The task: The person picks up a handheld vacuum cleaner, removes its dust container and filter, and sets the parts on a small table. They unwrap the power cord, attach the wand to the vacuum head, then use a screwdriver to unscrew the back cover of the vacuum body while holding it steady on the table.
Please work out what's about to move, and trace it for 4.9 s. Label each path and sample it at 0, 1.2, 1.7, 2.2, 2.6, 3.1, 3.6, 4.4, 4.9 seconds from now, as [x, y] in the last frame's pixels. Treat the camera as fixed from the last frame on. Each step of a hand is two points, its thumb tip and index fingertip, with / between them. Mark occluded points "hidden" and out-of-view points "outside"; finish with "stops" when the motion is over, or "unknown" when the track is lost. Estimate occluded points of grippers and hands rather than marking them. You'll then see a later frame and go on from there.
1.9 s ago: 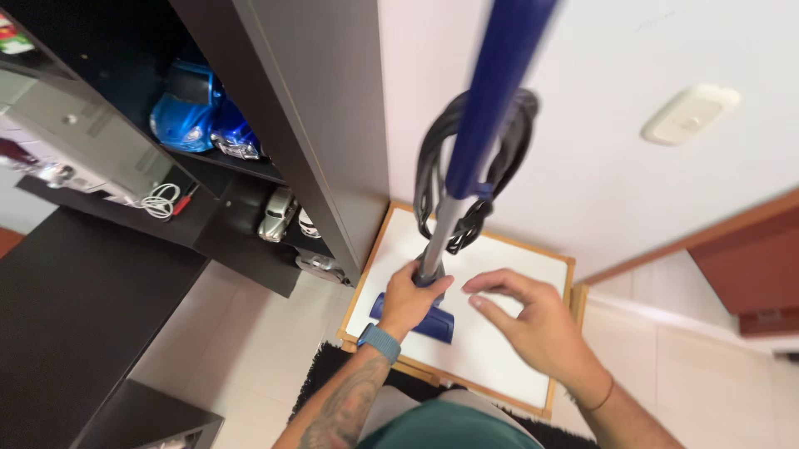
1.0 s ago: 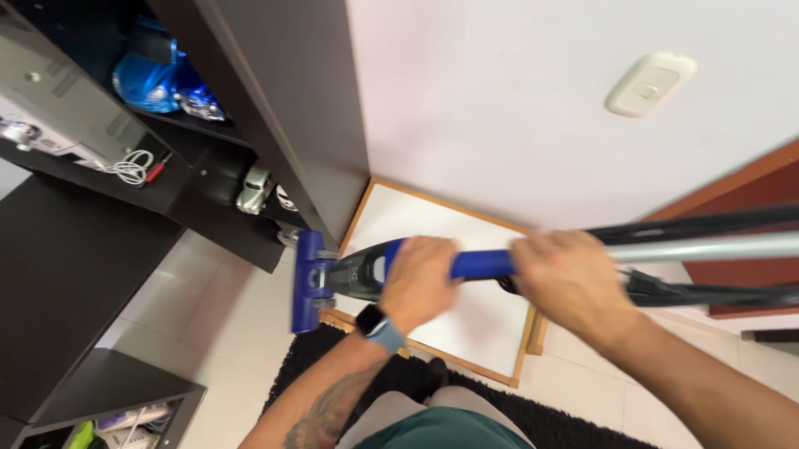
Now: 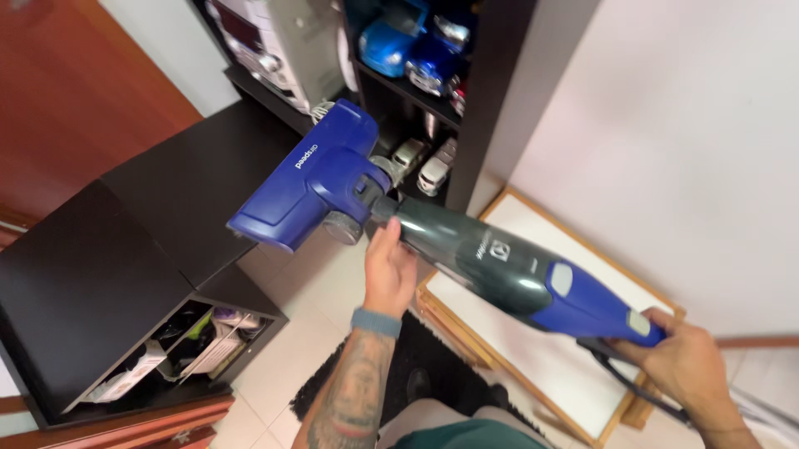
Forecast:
blue stick vacuum body with wand: [593, 312] [550, 311] [571, 301] [633, 350] [631, 356] [592, 346] [613, 356] [522, 338] [471, 354]
blue vacuum floor nozzle: [310, 177] [274, 135] [251, 145] [413, 256] [478, 283] [511, 273] [538, 269] stops
dark translucent dust container: [474, 256] [464, 255] [487, 247] [551, 279] [559, 288] [536, 279] [532, 279] [410, 223] [344, 256]
coiled black power cord: [637, 387] [540, 360] [564, 353] [652, 435] outside outside outside outside outside
left hand: [392, 225]/[405, 219] [382, 152]/[405, 167] [345, 163]/[360, 173] [452, 295]/[464, 305] [509, 302]/[515, 315] [516, 290]/[531, 295] [549, 333]/[555, 322] [443, 334]/[464, 303] [386, 336]/[410, 311]
right hand: [610, 342]/[632, 334] [528, 327]/[550, 267] [548, 321]/[570, 263] [604, 373]/[631, 313] [625, 381]/[649, 324] [584, 367]/[606, 318] [614, 391]/[616, 343] [524, 387]/[531, 378] [477, 419]/[487, 371]

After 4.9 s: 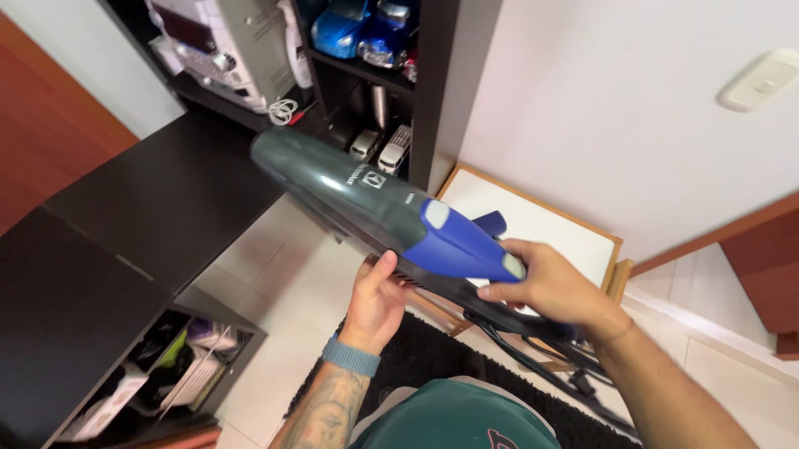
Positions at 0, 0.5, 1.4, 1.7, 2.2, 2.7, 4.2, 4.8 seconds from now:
blue stick vacuum body with wand: [462, 252] [495, 240] [616, 253] [611, 245] [605, 240] [602, 233] [473, 205] [473, 205]
dark translucent dust container: [340, 190] [358, 209] [523, 195] [526, 191] [520, 184] [488, 190] [466, 236] [529, 218]
gray cone-shaped vacuum filter: hidden hidden hidden hidden hidden [509, 207] [480, 250] [553, 227]
coiled black power cord: [562, 374] [609, 336] [670, 309] [658, 292] [650, 298] [633, 325] [550, 214] [550, 214]
left hand: [388, 253]/[402, 236] [494, 275]/[467, 196] [535, 209]/[527, 192] [555, 207]/[539, 187] [533, 186]/[522, 181] [475, 176]/[491, 183] [448, 227]/[469, 235] [527, 223]/[488, 225]
right hand: [478, 294]/[477, 265] [516, 282]/[519, 245] [603, 241]/[581, 244] [597, 237]/[588, 230] [594, 228]/[588, 237] [611, 236]/[605, 231] [486, 235]/[493, 217] [552, 217]/[547, 217]

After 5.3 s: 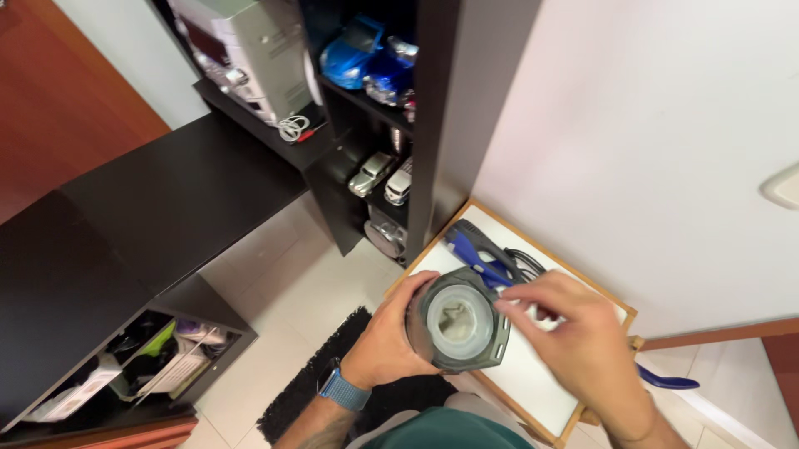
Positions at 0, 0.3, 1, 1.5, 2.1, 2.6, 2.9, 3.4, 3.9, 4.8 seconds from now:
dark translucent dust container: [452, 322] [378, 343] [377, 329] [388, 328] [315, 308] [89, 333] [50, 319] [22, 344] outside outside
gray cone-shaped vacuum filter: [459, 321] [407, 350] [420, 323] [476, 295] [393, 297] [198, 272] [133, 276] [44, 247] [41, 262] outside
left hand: [451, 368]/[437, 276] [399, 370]/[373, 291] [399, 345]/[360, 274] [412, 363]/[371, 265] [351, 350]/[307, 273] [137, 335]/[64, 351] [90, 329]/[16, 343] [70, 333]/outside [55, 335]/outside outside
right hand: [500, 306]/[503, 286] [403, 328]/[413, 312] [458, 301]/[459, 294] [506, 272]/[503, 263] [428, 280]/[426, 273] [224, 264]/[223, 257] [156, 266]/[156, 261] [70, 240]/[68, 235] [59, 251]/[65, 244] outside

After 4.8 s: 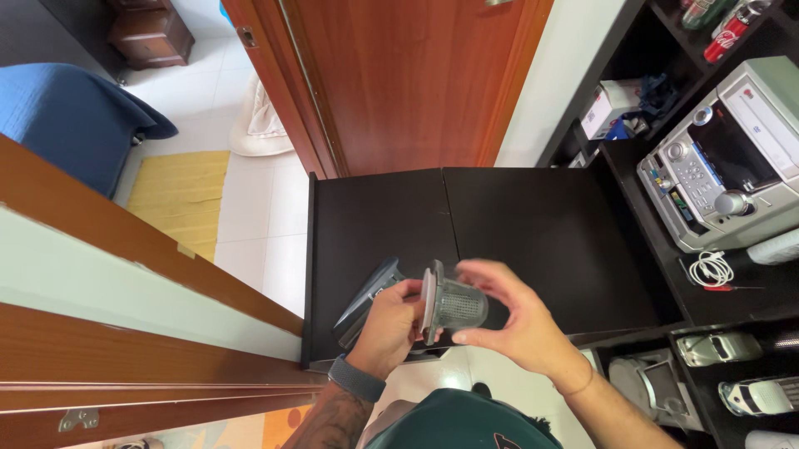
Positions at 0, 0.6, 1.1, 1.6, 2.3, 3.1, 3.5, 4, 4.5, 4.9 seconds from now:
dark translucent dust container: [367, 306] [367, 306] [367, 306] [377, 307] [421, 299] [528, 315] [599, 399] outside outside outside
gray cone-shaped vacuum filter: [452, 303] [463, 296] [433, 315] [477, 327] [531, 285] [544, 317] [622, 404] outside outside hidden
left hand: [432, 295]/[435, 286] [458, 326]/[439, 263] [446, 329]/[421, 282] [396, 346]/[373, 290] [420, 314]/[396, 251] [520, 334]/[500, 268] [593, 427]/[586, 345] outside outside outside
right hand: [462, 339]/[465, 270] [468, 325]/[463, 274] [453, 332]/[452, 320] [492, 329]/[493, 328] [560, 287]/[546, 282] [570, 318]/[562, 301] [669, 411]/[677, 383] outside outside outside

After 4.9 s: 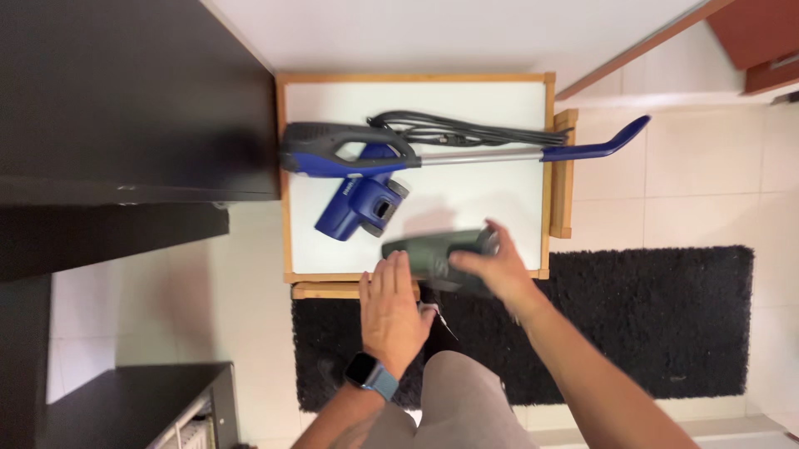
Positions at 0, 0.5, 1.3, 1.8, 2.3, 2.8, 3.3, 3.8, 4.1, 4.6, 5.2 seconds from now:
blue stick vacuum body with wand: [368, 151] [368, 151] [355, 151] [376, 151] outside outside outside outside outside outside outside
dark translucent dust container: [443, 259] [464, 217] [455, 220] stops
coiled black power cord: [464, 130] [464, 130] [464, 130] [573, 127] [507, 352] outside outside outside outside outside outside
left hand: [429, 312]/[402, 257] [409, 311]/[385, 274] [425, 315]/[399, 278] [423, 294]/[398, 265] outside outside outside outside outside outside outside
right hand: [450, 259]/[485, 221] [483, 195]/[501, 185] [400, 171]/[413, 157] [447, 165]/[472, 159] outside outside outside outside unknown

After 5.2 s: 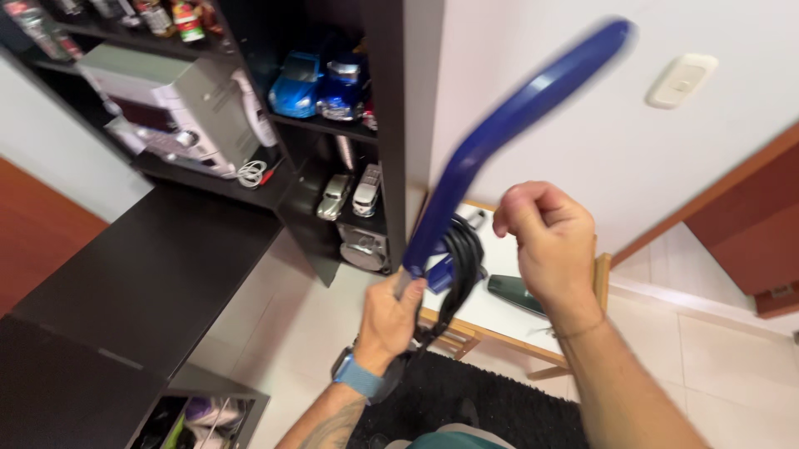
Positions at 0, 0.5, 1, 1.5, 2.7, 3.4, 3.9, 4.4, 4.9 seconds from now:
blue stick vacuum body with wand: [397, 306] [385, 345] [379, 355] [387, 334] [387, 342] [358, 348] [353, 353] [343, 354] [326, 350]
coiled black power cord: [462, 268] [435, 252] [419, 237] [438, 214] [448, 237] [422, 224] [430, 215] [406, 251] [354, 186]
left hand: [423, 278]/[419, 289] [394, 246]/[401, 280] [374, 226]/[381, 269] [383, 207]/[385, 257] [398, 230]/[397, 272] [363, 206]/[354, 257] [370, 207]/[362, 257] [367, 235]/[357, 279] [263, 178]/[286, 232]
right hand: [508, 197]/[503, 206] [434, 271]/[440, 259] [413, 304]/[419, 285] [432, 273]/[447, 273] [458, 234]/[443, 226] [451, 278]/[457, 234] [397, 305]/[399, 282] [435, 285]/[428, 265] [378, 321]/[386, 299]

